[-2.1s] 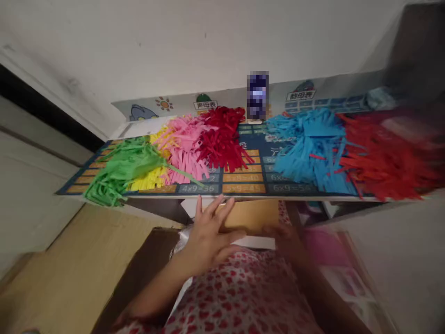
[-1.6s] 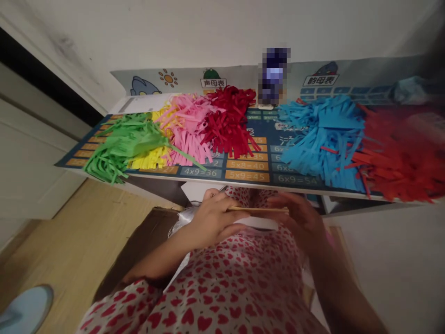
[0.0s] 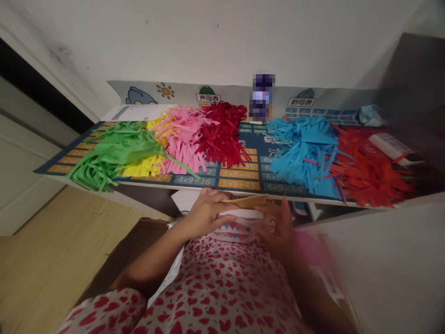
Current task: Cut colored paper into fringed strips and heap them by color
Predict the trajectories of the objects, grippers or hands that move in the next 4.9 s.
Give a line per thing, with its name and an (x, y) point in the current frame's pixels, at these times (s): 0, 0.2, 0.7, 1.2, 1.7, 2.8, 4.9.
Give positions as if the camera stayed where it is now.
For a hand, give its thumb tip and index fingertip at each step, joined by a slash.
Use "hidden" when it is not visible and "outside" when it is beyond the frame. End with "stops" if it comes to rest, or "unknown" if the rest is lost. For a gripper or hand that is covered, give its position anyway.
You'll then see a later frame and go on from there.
brown cardboard sheet: (250, 201) (251, 203) (252, 201) (257, 199) (284, 194) (309, 203) (321, 237)
clear packaging bag with printed label: (238, 226) (238, 227) (238, 227) (239, 224) (261, 228) (282, 230) outside
left hand: (236, 219)/(239, 209) (237, 222)/(241, 208) (240, 219)/(242, 208) (234, 215)/(240, 206) (244, 217)/(249, 209) (265, 227)/(273, 221) (308, 231)/(310, 230)
right hand: (253, 225)/(280, 196) (255, 220)/(282, 195) (253, 218)/(279, 196) (252, 215)/(279, 195) (299, 246)/(294, 239) (284, 223)/(295, 221) (432, 303)/(440, 307)

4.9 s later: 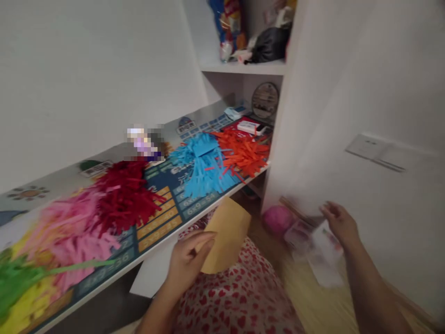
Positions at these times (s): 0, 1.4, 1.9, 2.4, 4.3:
brown cardboard sheet: (225, 236) hidden hidden hidden (204, 150)
left hand: (212, 241)/(216, 237) outside (159, 284)/(156, 284) (141, 302)/(145, 301) (174, 316)/(179, 271)

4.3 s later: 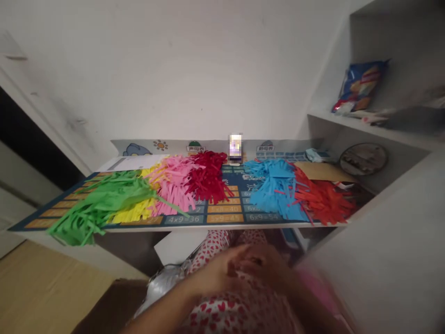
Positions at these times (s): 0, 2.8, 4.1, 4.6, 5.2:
orange fringed paper sheet: hidden (335, 155) (235, 177) (229, 190) (250, 203)
left hand: (244, 283)/(248, 252) (242, 174)/(244, 172) (223, 173)/(226, 168) (167, 181)/(170, 178) (234, 211)/(239, 201)
right hand: (250, 260)/(254, 268) (358, 145)/(358, 150) unknown

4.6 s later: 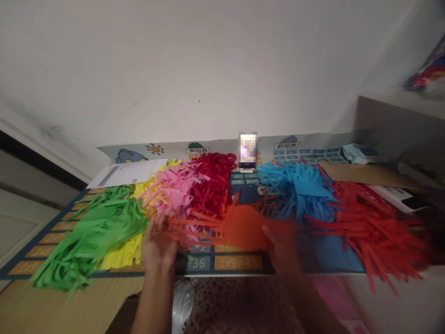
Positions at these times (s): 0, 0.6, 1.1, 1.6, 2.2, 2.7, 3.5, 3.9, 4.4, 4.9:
orange fringed paper sheet: (243, 228) (270, 241) (258, 240) (263, 241) (272, 249) (270, 251) (258, 243) (255, 250) (248, 249) (248, 241)
left hand: (158, 218)/(162, 213) (250, 249)/(255, 231) (238, 243)/(246, 226) (259, 256)/(267, 235) (259, 262)/(265, 248) (262, 265)/(268, 251) (246, 251)/(253, 242) (235, 267)/(243, 253) (225, 260)/(234, 254) (233, 237)/(229, 246)
right hand: (264, 227)/(264, 217) (314, 256)/(314, 254) (285, 249)/(271, 237) (272, 248)/(260, 238) (258, 163)/(263, 153) (257, 143)/(257, 149) (277, 257)/(266, 249) (271, 264)/(271, 227) (277, 258)/(267, 254) (263, 235)/(266, 240)

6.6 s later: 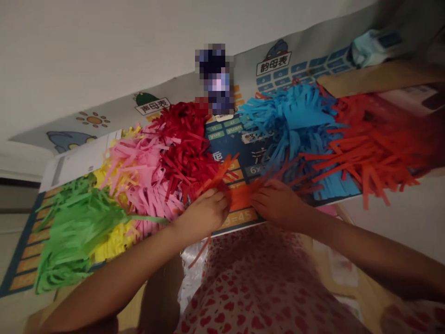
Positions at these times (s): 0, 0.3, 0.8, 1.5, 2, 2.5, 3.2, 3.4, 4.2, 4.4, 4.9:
orange fringed paper sheet: (241, 197) (242, 196) (237, 195) (235, 195) (238, 193) (237, 194) (236, 194) (235, 194) (237, 192) (234, 194) (228, 194)
left hand: (227, 214)/(228, 211) (235, 215)/(228, 211) (221, 207)/(224, 204) (219, 194)/(212, 205) (221, 202)/(227, 196) (224, 204)/(225, 198) (214, 200)/(215, 201) (214, 197)/(215, 199) (220, 201)/(227, 196) (227, 199)/(225, 199) (224, 196)/(223, 196)
right hand: (257, 206)/(254, 209) (257, 197)/(261, 202) (254, 193)/(253, 197) (250, 188)/(260, 192) (253, 188)/(253, 191) (250, 194)/(255, 195) (257, 188)/(260, 190) (255, 188)/(260, 189) (252, 189)/(251, 192) (243, 195)/(246, 197) (233, 193)/(236, 194)

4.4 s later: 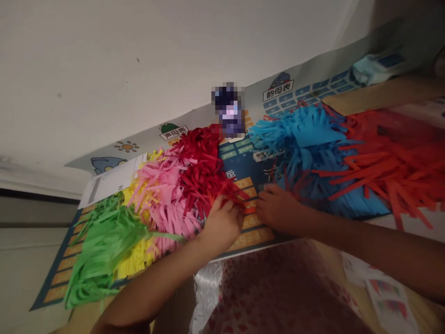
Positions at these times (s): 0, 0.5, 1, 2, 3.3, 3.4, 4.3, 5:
orange fringed paper sheet: (250, 211) (243, 210) (249, 210) (253, 209) (256, 208) (251, 207) (254, 240) (241, 239)
left hand: (243, 215)/(240, 215) (240, 212)/(238, 212) (230, 211)/(230, 213) (239, 212)/(241, 211) (244, 216)/(248, 213) (247, 216)/(247, 214) (240, 219)/(245, 218) (239, 224)/(244, 227)
right hand: (259, 211)/(262, 213) (249, 209)/(251, 210) (268, 202)/(272, 203) (270, 204)/(269, 207) (268, 203)/(267, 205) (261, 209)/(261, 211) (246, 223)/(244, 213) (240, 223)/(242, 228)

